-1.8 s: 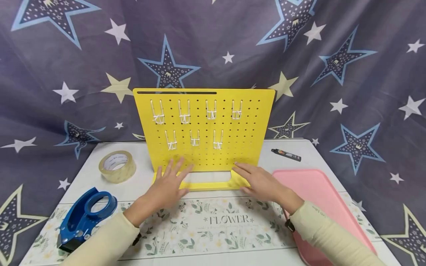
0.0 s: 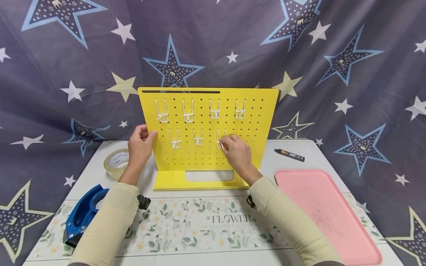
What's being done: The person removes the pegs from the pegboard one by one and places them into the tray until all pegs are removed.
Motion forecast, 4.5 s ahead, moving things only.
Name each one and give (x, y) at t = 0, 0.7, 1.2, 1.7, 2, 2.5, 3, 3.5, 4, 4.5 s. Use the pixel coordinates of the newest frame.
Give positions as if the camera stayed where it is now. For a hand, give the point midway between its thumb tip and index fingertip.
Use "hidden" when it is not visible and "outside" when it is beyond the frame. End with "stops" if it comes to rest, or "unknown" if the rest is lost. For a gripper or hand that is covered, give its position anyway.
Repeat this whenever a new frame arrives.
white wire peg hook: (221, 140) (221, 141) (230, 144) (260, 156) (273, 163) (286, 176) (288, 184) stops
right hand: (217, 142) (217, 142) (226, 146) (255, 157) (268, 163) (281, 174) (283, 182) (284, 182) (292, 169) (274, 152)

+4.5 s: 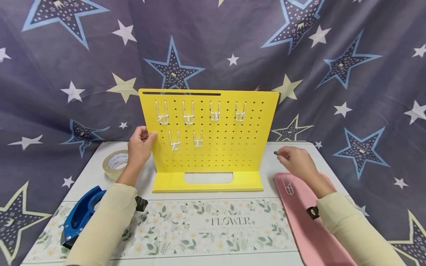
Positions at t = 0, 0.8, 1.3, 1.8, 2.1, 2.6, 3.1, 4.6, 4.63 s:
white wire peg hook: (198, 140) (198, 140) (198, 140) (198, 140) (198, 140) (198, 140) (198, 140) (235, 150) (237, 150)
right hand: (273, 155) (226, 142) (201, 141) (194, 141) (194, 140) (193, 140) (193, 140) (231, 150) (233, 150)

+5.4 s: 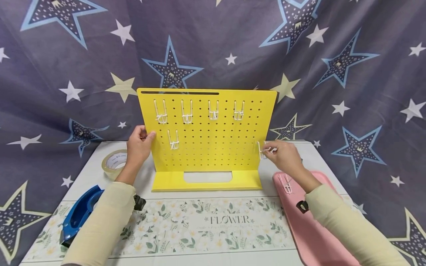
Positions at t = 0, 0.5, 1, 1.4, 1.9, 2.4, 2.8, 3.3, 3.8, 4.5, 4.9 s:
white wire peg hook: (263, 152) (284, 154) (299, 166) (299, 178) (298, 183) stops
right hand: (258, 150) (280, 153) (294, 164) (294, 175) (292, 180) (292, 181) (298, 170) (285, 157) (249, 153) (205, 147) (182, 144)

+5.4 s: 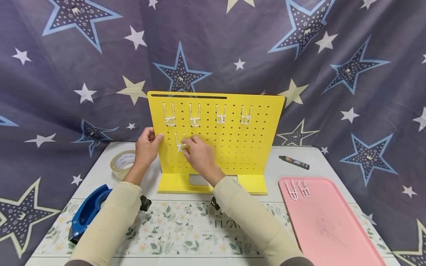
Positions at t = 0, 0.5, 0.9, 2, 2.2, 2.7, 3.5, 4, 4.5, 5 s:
white wire peg hook: (180, 144) (180, 144) (180, 144) (201, 147) (212, 149) (239, 154) (297, 156) (316, 173) (318, 189) (317, 191)
right hand: (179, 144) (177, 144) (177, 144) (197, 149) (208, 150) (235, 156) (291, 157) (310, 173) (312, 187) (312, 190)

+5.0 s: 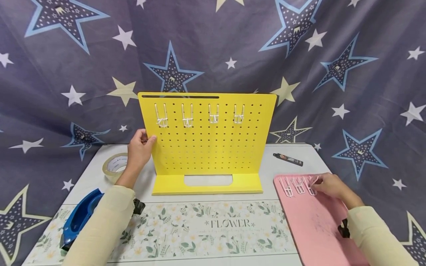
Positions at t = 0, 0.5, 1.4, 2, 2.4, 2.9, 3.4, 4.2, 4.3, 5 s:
white wire peg hook: (238, 116) (238, 116) (238, 116) (238, 116) (239, 115) (238, 116) (242, 116) (286, 128) (292, 130) (323, 156)
right hand: (306, 187) (311, 176) (273, 134) (246, 117) (236, 116) (235, 117) (240, 116) (283, 128) (290, 130) (318, 157)

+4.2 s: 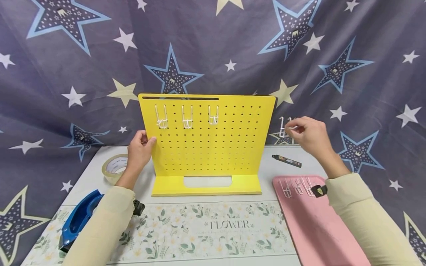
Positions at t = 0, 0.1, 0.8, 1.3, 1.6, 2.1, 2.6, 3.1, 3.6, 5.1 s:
white wire peg hook: (285, 129) (291, 132) (321, 158) (320, 177) (319, 183) (320, 187) stops
right hand: (282, 129) (288, 132) (316, 158) (315, 176) (314, 182) (316, 186) (319, 184) (320, 164) (294, 145) (211, 119)

